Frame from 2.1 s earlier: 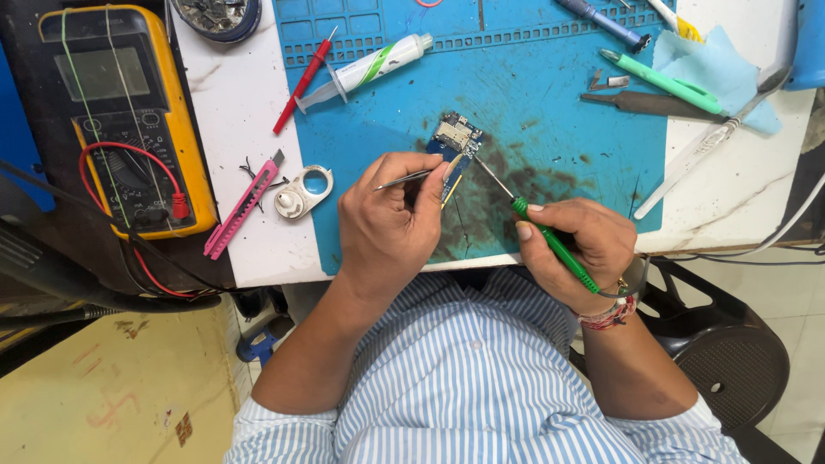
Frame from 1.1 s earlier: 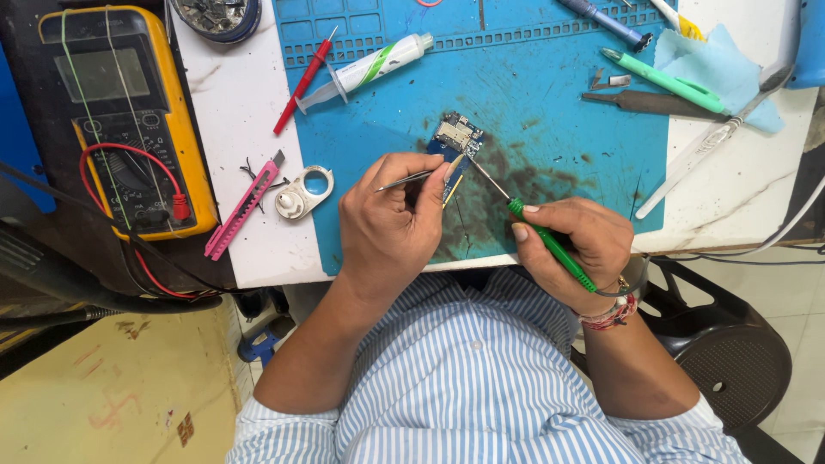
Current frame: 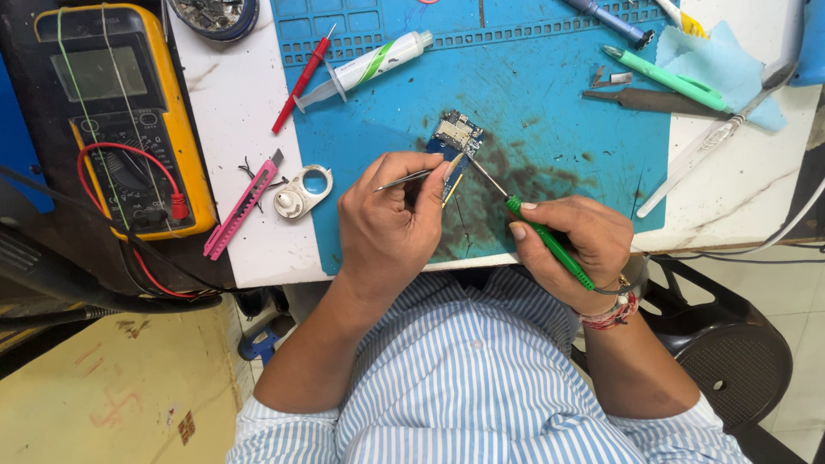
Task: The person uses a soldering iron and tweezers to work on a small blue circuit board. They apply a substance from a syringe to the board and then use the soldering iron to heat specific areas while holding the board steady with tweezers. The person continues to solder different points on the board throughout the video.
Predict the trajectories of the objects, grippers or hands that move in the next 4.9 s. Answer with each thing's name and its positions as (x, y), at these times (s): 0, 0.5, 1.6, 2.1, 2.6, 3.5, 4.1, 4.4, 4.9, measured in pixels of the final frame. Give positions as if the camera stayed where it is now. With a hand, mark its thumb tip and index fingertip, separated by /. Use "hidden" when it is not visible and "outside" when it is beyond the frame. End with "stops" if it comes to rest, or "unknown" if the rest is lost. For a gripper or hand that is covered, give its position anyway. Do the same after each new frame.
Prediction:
green-handled soldering iron: (532, 223) (532, 223) (537, 219) (510, 143) (460, 133) (531, 238) (515, 256) stops
metal tweezers: (415, 177) (415, 177) (416, 177) (346, 209) (327, 211) (397, 189) (409, 189) stops
small blue circuit board: (450, 146) (450, 146) (451, 148) (446, 163) (440, 175) (454, 155) stops
left hand: (445, 167)/(436, 161) (445, 170)/(436, 163) (446, 169)/(436, 163) (384, 188)/(370, 182) (367, 193)/(352, 182) (433, 182)/(424, 174) (440, 180)/(428, 180) stops
right hand: (517, 223)/(528, 206) (520, 223)/(528, 208) (525, 219)/(534, 204) (503, 174)/(497, 127) (469, 175)/(439, 128) (521, 240)/(525, 209) (504, 244)/(516, 242) stops

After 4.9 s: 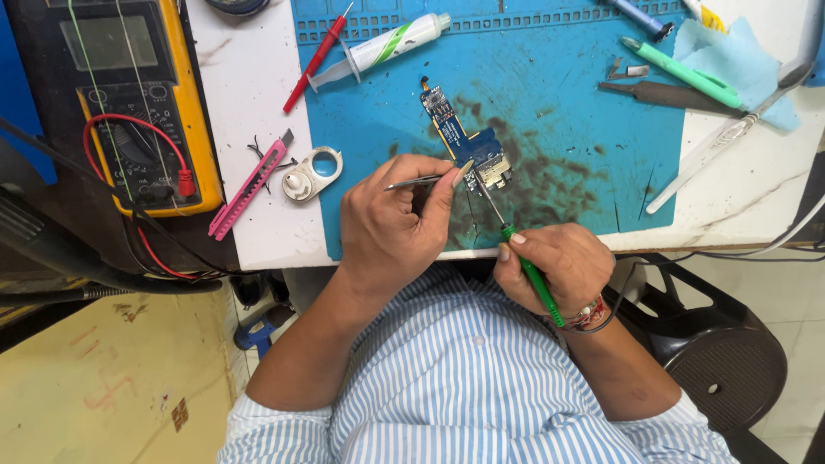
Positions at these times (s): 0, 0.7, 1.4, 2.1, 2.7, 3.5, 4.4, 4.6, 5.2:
green-handled soldering iron: (518, 249) (517, 249) (516, 250) (538, 174) (571, 169) (547, 203) (526, 234) stops
right hand: (508, 239)/(519, 239) (509, 239)/(518, 237) (507, 237)/(518, 237) (473, 202)/(524, 152) (539, 179)/(555, 143) (539, 209)/(550, 177) (515, 222)/(526, 217) stops

